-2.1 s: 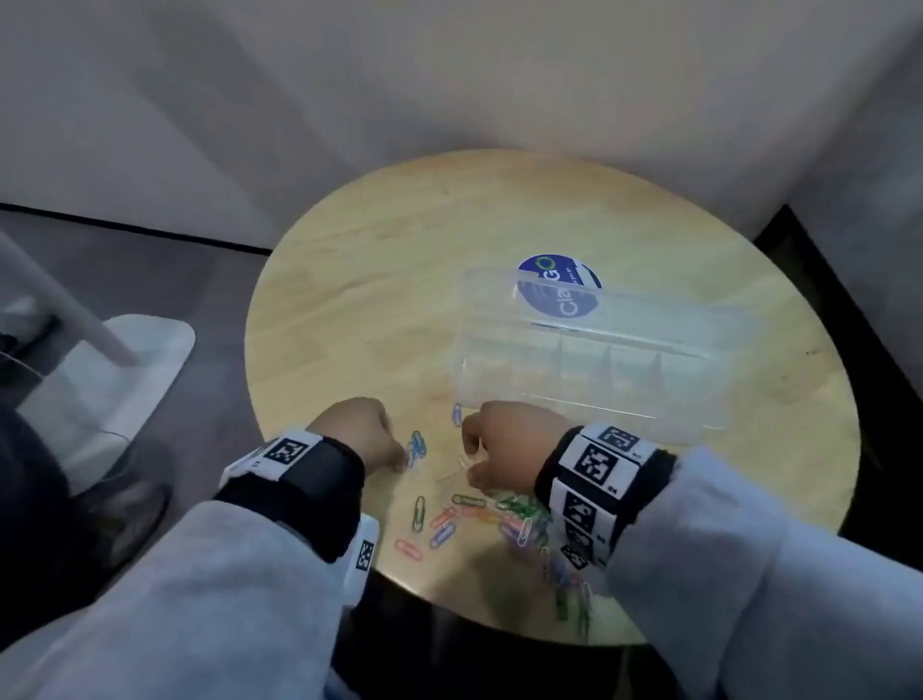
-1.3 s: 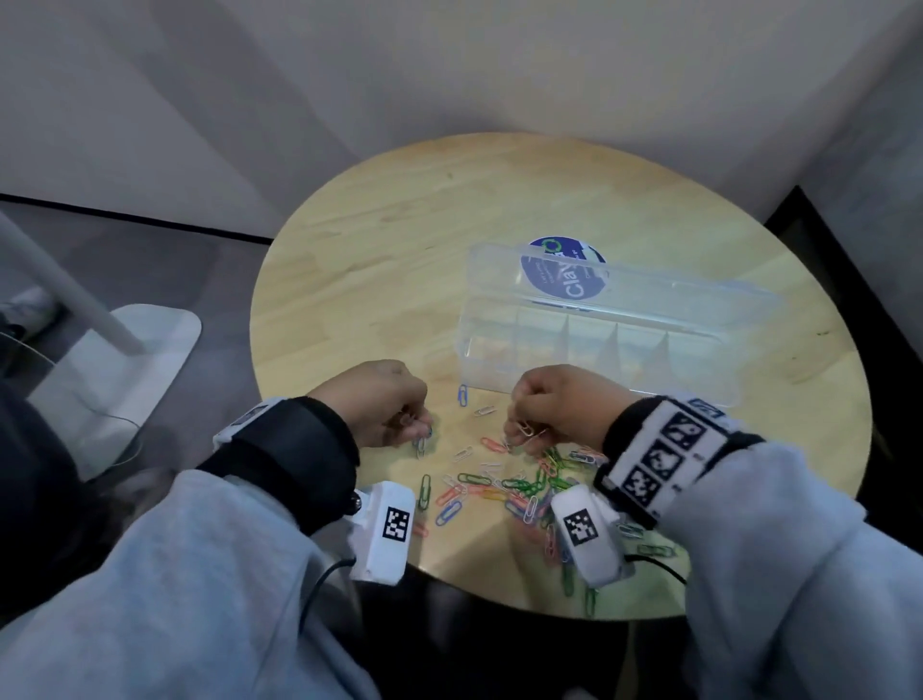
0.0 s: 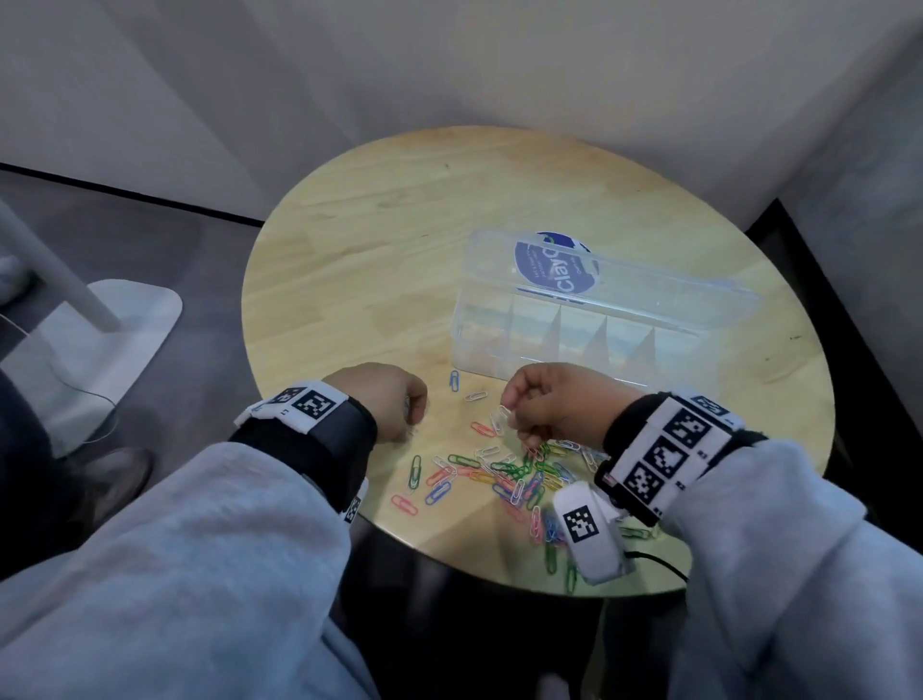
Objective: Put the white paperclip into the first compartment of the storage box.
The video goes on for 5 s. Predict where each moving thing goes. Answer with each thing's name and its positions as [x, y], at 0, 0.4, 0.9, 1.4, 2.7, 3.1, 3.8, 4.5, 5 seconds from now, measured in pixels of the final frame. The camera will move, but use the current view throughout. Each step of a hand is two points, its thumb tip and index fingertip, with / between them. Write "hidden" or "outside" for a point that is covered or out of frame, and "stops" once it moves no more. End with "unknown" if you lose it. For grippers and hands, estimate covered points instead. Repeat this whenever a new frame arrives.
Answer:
bunch of white paperclips: [506, 416] hidden hidden hidden [526, 433] [539, 434] hidden hidden hidden
left hand: [405, 423]/[412, 417] [410, 425]/[411, 425] [424, 396]/[433, 384] [439, 469]/[449, 451] [479, 405]/[456, 411] [443, 489]/[437, 480] [414, 485]/[408, 471] [426, 455]/[421, 452] [445, 437]/[429, 424]
right hand: [511, 423]/[507, 411] [504, 400]/[494, 412] [503, 424]/[482, 399] [490, 429]/[476, 403] [522, 418]/[526, 417] [533, 423]/[524, 419] [467, 487]/[450, 473] [476, 484]/[470, 487] [496, 458]/[510, 451]

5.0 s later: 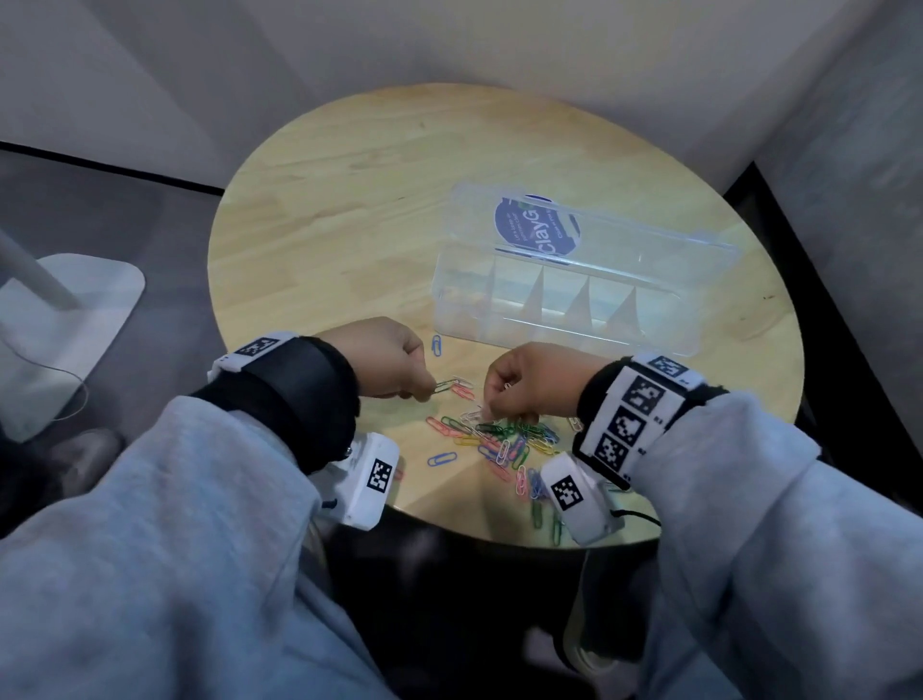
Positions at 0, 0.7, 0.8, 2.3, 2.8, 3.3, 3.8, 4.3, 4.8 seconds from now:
bunch of white paperclips: hidden [518, 379] hidden hidden hidden hidden [535, 400] hidden hidden
left hand: [429, 398]/[413, 385] [440, 388]/[453, 380] [449, 386]/[464, 377] [464, 426]/[466, 412] [465, 418]/[468, 415] [470, 410]/[469, 404] [457, 347]/[456, 332] [466, 315]/[461, 331] [461, 377]/[472, 372]
right hand: [481, 418]/[495, 410] [498, 368]/[493, 370] [466, 366]/[480, 367] [505, 414]/[495, 414] [501, 453]/[491, 431] [510, 440]/[516, 432] [530, 393]/[519, 392] [493, 398]/[479, 384] [493, 399]/[488, 395]

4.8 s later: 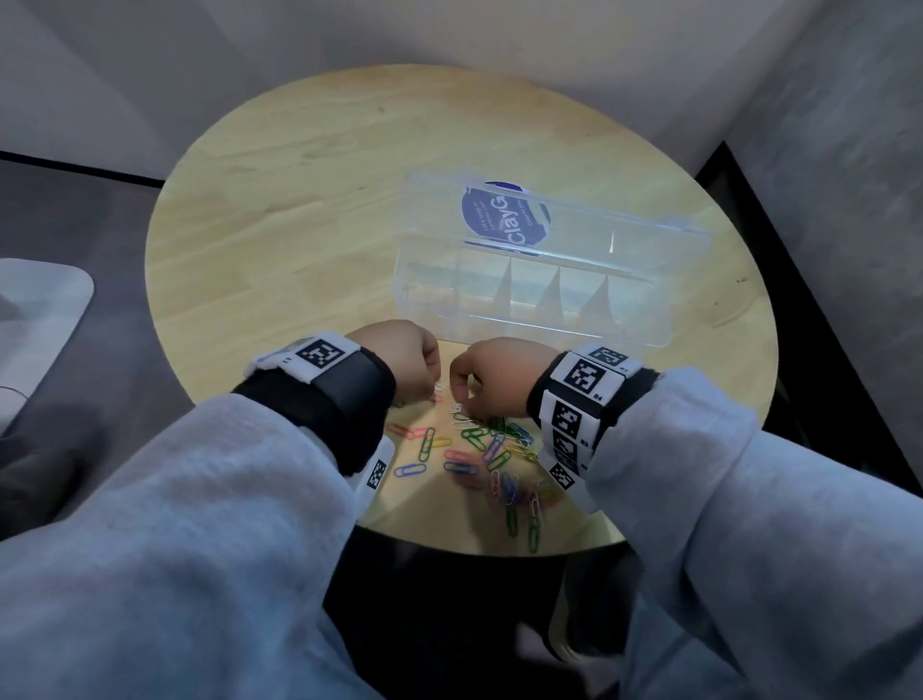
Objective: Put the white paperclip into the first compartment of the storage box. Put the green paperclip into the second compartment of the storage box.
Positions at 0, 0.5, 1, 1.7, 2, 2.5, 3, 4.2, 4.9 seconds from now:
bunch of white paperclips: hidden hidden [509, 396] [521, 391] [526, 389] [535, 385] [475, 281] [421, 293] [421, 293]
left hand: [427, 382]/[439, 376] [416, 392]/[414, 391] [434, 383]/[426, 388] [469, 416]/[456, 410] [472, 449]/[461, 433] [462, 414]/[451, 411] [412, 274]/[407, 277] [326, 353]/[335, 349] [388, 388]/[381, 371]
right hand: [462, 402]/[457, 399] [476, 419]/[475, 417] [502, 399]/[480, 402] [479, 426]/[477, 422] [511, 408]/[515, 405] [508, 380]/[498, 387] [476, 272]/[452, 260] [430, 382]/[418, 375] [425, 419]/[426, 411]

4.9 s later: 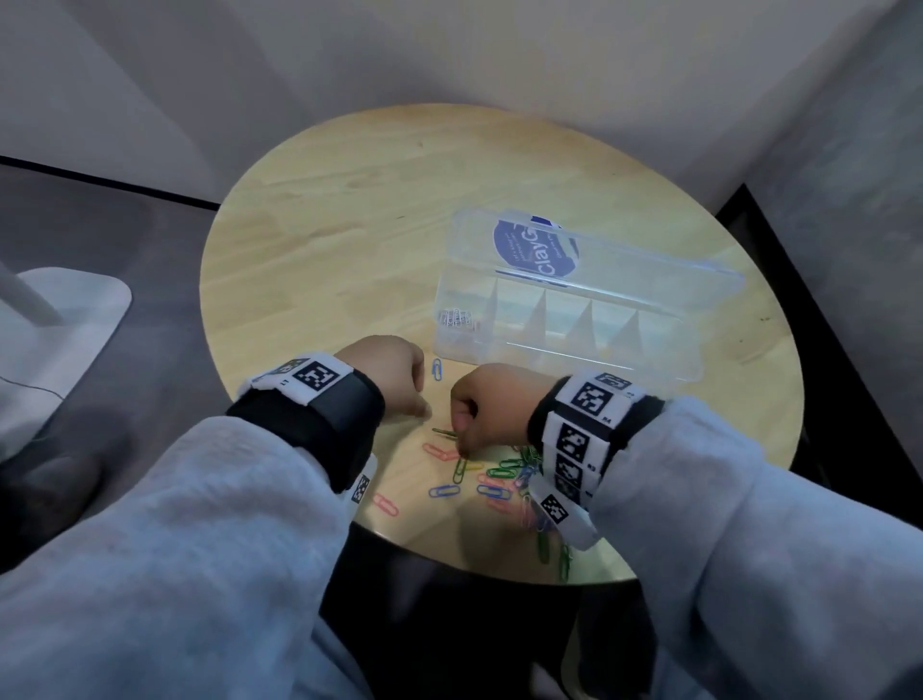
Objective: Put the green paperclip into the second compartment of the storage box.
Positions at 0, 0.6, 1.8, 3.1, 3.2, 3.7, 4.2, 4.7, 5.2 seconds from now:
bunch of green paperclips: hidden hidden [421, 403] hidden hidden hidden [488, 459] hidden hidden
bunch of green paperclips: [447, 433] [531, 411] hidden [549, 557] [541, 550] [533, 534] [541, 476] [549, 416] hidden
left hand: [424, 409]/[418, 392] [413, 407]/[417, 405] [416, 410]/[418, 396] [467, 430]/[492, 404] [455, 431]/[493, 420] [465, 470]/[449, 456] [485, 471]/[469, 465] [504, 389]/[528, 373] [504, 471]/[513, 450]
right hand: [460, 441]/[462, 433] [548, 410]/[525, 409] [537, 425]/[565, 433] [554, 550]/[534, 534] [549, 540]/[536, 535] [532, 533]/[529, 523] [552, 513]/[549, 517] [559, 424]/[559, 415] [567, 419]/[597, 430]

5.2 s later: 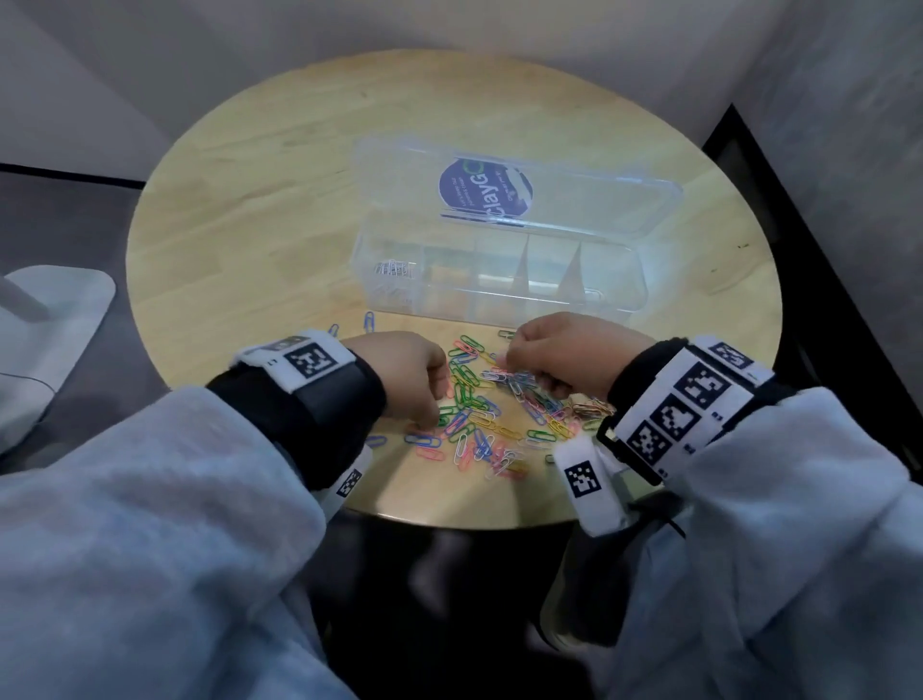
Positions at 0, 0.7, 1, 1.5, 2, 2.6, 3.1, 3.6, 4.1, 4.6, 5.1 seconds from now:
bunch of green paperclips: hidden hidden hidden [433, 374] [399, 327] [403, 322] hidden hidden hidden [378, 298] [384, 285]
bunch of green paperclips: hidden hidden hidden hidden hidden [501, 356] [509, 355] hidden hidden hidden [491, 263]
left hand: [429, 418]/[439, 396] [433, 419]/[437, 412] [432, 421]/[430, 414] [429, 395]/[418, 380] [413, 328]/[408, 314] [429, 286]/[425, 297] [443, 351]/[432, 352] [449, 391]/[445, 392] [432, 367]/[416, 363] [413, 284]/[405, 283] [427, 249]/[418, 249]
right hand: [494, 360]/[521, 367] [546, 424]/[540, 422] [516, 396]/[508, 396] [478, 387]/[450, 386] [485, 376]/[484, 380] [486, 342]/[473, 339] [495, 339]/[497, 350] [473, 366]/[479, 368] [463, 373]/[477, 371] [471, 373]/[478, 373] [475, 265]/[481, 259]

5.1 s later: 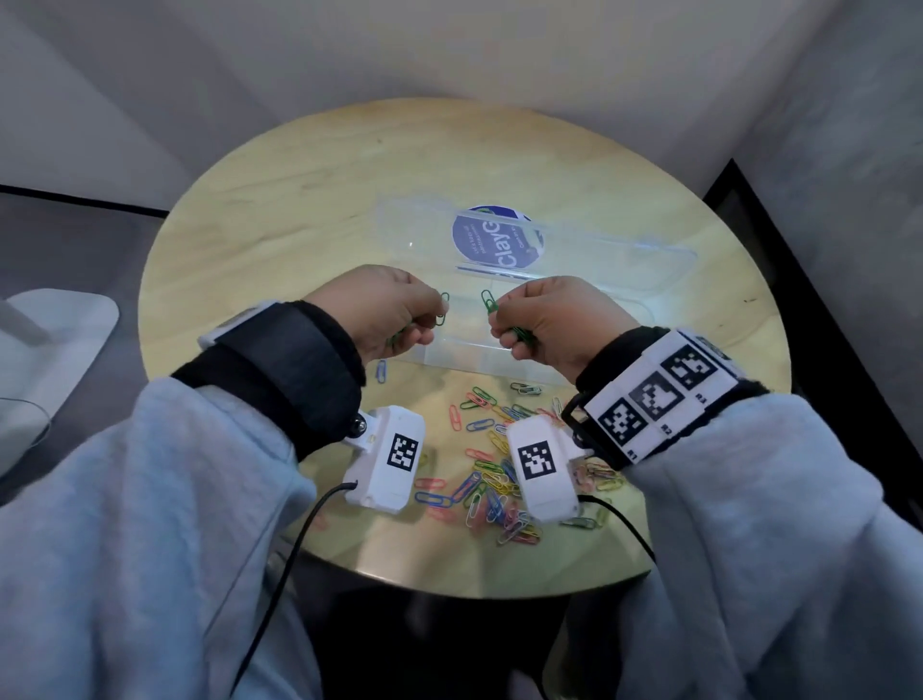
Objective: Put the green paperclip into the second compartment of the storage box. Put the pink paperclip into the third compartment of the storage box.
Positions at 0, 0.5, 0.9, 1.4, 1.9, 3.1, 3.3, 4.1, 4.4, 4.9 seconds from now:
bunch of green paperclips: [399, 338] [445, 293] [456, 326] stops
bunch of green paperclips: [508, 320] [456, 326] stops
bunch of pink paperclips: hidden hidden [394, 448] [394, 448] [409, 451] [381, 388] [387, 393] [414, 413] [424, 420] hidden
bunch of pink paperclips: hidden hidden hidden hidden [447, 429] [541, 418] [532, 420] [499, 428] [488, 431] hidden
left hand: [446, 306]/[438, 308] [451, 246]/[463, 250] [431, 296]/[437, 302] [379, 468]/[387, 415] [404, 460]/[408, 420] [401, 373]/[409, 372] [416, 390]/[402, 384] [413, 467]/[403, 461] [418, 425]/[406, 414] [428, 438]/[428, 447]
right hand: [493, 323]/[500, 319] [497, 317]/[473, 286] [488, 345]/[482, 347] [459, 418]/[462, 399] [446, 426]/[450, 418] [490, 398]/[496, 419] [517, 423]/[519, 421] [505, 466]/[505, 461] [499, 434]/[487, 427] [499, 486]/[499, 482]

